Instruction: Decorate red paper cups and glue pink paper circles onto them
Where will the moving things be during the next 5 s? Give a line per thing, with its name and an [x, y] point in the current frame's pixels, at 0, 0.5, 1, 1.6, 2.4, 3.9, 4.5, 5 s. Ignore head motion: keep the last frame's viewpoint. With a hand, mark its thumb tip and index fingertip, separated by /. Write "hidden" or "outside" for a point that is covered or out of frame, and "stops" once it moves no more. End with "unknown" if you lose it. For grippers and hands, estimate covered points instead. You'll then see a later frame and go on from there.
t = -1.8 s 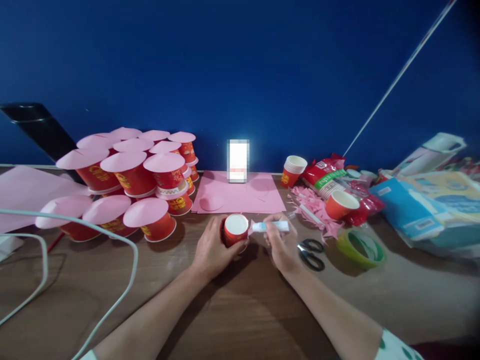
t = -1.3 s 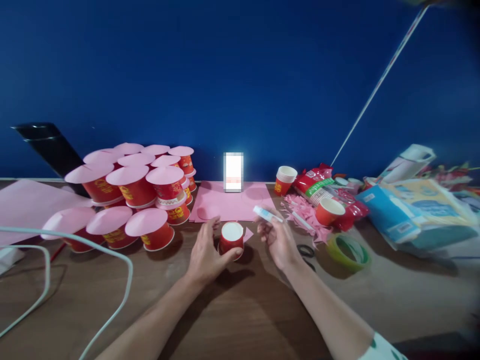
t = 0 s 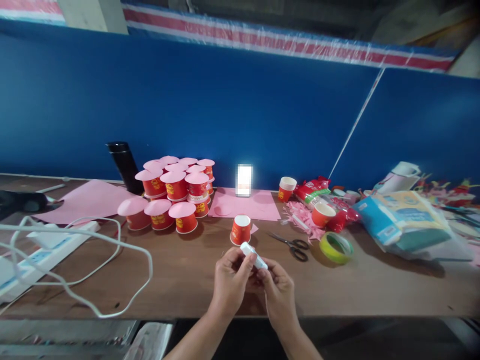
white and blue glue stick: [253, 256] [251, 247] [270, 215] [268, 212] [264, 216] [262, 218] [262, 219] [266, 218]
left hand: [255, 254]/[253, 263] [256, 244]/[253, 253] [251, 226]/[239, 211] [249, 230]/[241, 216] stops
right hand: [259, 267]/[256, 262] [259, 254]/[253, 262] [268, 216]/[272, 216] [267, 206]/[267, 210] [265, 214]/[266, 211] [260, 220]/[261, 217] [260, 222]/[261, 219] [265, 218]/[266, 217]

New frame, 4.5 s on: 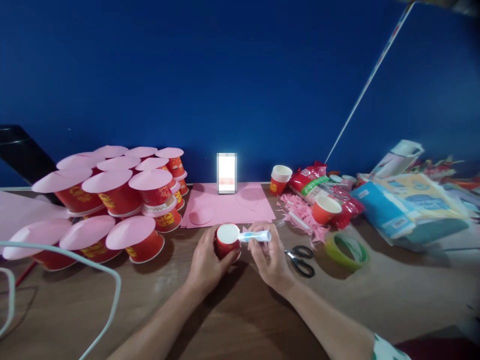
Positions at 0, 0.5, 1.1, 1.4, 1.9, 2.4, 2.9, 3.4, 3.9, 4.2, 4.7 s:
white and blue glue stick: [255, 236] [260, 232] [259, 235] [259, 235] [257, 233] [256, 240] [259, 236] [257, 234] [253, 247] [248, 257] [256, 243]
right hand: [253, 240]/[254, 236] [259, 232]/[260, 231] [257, 236]/[259, 234] [258, 235]/[260, 233] [256, 234]/[256, 232] [252, 244]/[253, 238] [257, 236]/[258, 234] [255, 236]/[257, 233] [252, 252]/[248, 246] [247, 260]/[238, 260] [253, 247]/[251, 243]

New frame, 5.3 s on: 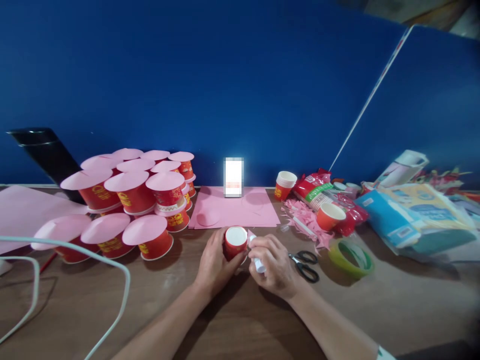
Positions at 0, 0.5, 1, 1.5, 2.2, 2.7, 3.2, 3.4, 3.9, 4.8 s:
white and blue glue stick: [257, 258] [265, 244] [262, 247] [260, 250] [269, 238] [265, 230] [268, 224] stops
left hand: [242, 250]/[235, 231] [242, 249]/[234, 230] [243, 251]/[233, 232] [242, 250]/[232, 233] [243, 251]/[234, 231] [240, 246]/[229, 227] [238, 245]/[226, 227] stops
right hand: [255, 258]/[249, 258] [259, 248]/[263, 242] [255, 249]/[261, 246] [254, 250]/[257, 250] [262, 237]/[266, 238] [262, 230]/[264, 228] [252, 244]/[248, 232] [248, 256]/[240, 233] [249, 264]/[244, 234] [251, 256]/[243, 236]

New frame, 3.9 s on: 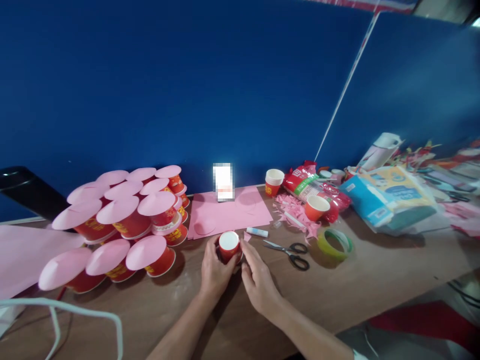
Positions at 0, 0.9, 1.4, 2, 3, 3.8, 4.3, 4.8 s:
pink paper circle: [205, 224] [205, 224] [205, 224] [205, 224] [205, 224] [205, 224] [205, 224] [214, 216]
left hand: [235, 251]/[222, 236] [237, 252]/[223, 237] [236, 252]/[222, 237] [236, 250]/[221, 234] [215, 245]/[211, 231] [239, 255]/[229, 238] [230, 256]/[221, 236] [227, 252]/[221, 236]
right hand: [247, 266]/[239, 241] [248, 260]/[239, 243] [249, 260]/[236, 244] [270, 259]/[270, 263] [288, 237]/[286, 237] [267, 223]/[267, 220] [208, 232]/[202, 214] [218, 220]/[213, 198]

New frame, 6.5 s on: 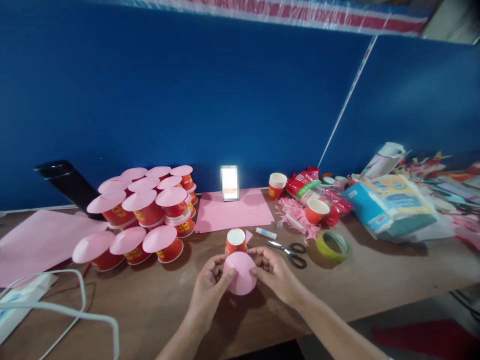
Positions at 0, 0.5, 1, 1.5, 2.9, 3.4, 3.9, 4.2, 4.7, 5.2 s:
pink paper circle: [240, 273] [236, 231] [236, 236] stops
left hand: [234, 265]/[231, 258] [235, 220]/[228, 221] [235, 229]/[229, 228] [234, 230]/[228, 229] [238, 236]/[231, 232] [241, 246]/[233, 233] [237, 252]/[232, 236] stops
right hand: [248, 269]/[248, 254] [244, 224]/[247, 215] [244, 229]/[248, 220] [243, 230]/[246, 221] [242, 233]/[245, 223] [243, 233]/[245, 223] [245, 232]/[247, 223] [241, 239]/[245, 225] [240, 243]/[245, 225] [244, 234]/[246, 225]

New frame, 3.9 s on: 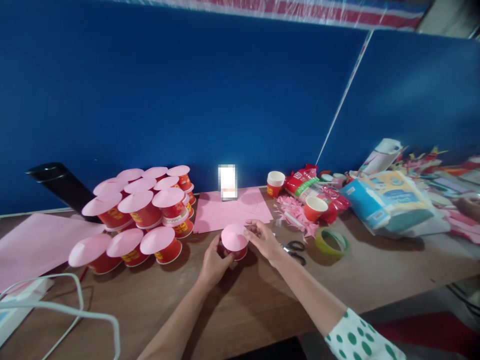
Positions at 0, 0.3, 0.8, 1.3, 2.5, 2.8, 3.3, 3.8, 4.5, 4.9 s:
red paper cup: [237, 250] [237, 250] [236, 251] [236, 251] [235, 253] [234, 253] [227, 255] [211, 266] [120, 267] [8, 273]
pink paper circle: [235, 237] [235, 237] [235, 238] [235, 237] [235, 238] [235, 237] [233, 237] [221, 245] [168, 230] [67, 232]
left hand: [235, 252]/[231, 236] [235, 252]/[231, 234] [237, 251]/[231, 234] [235, 252]/[230, 235] [234, 252]/[230, 234] [234, 253]/[229, 235] [236, 251]/[227, 235] [223, 261]/[212, 240] [192, 296]/[193, 285] [192, 305]/[194, 288]
right hand: [243, 232]/[245, 222] [239, 238]/[243, 224] [238, 243]/[243, 224] [243, 233]/[245, 225] [242, 237]/[244, 225] [241, 237]/[244, 226] [239, 258]/[240, 233] [224, 263]/[226, 246] [167, 255]/[174, 231] [70, 262]/[88, 237]

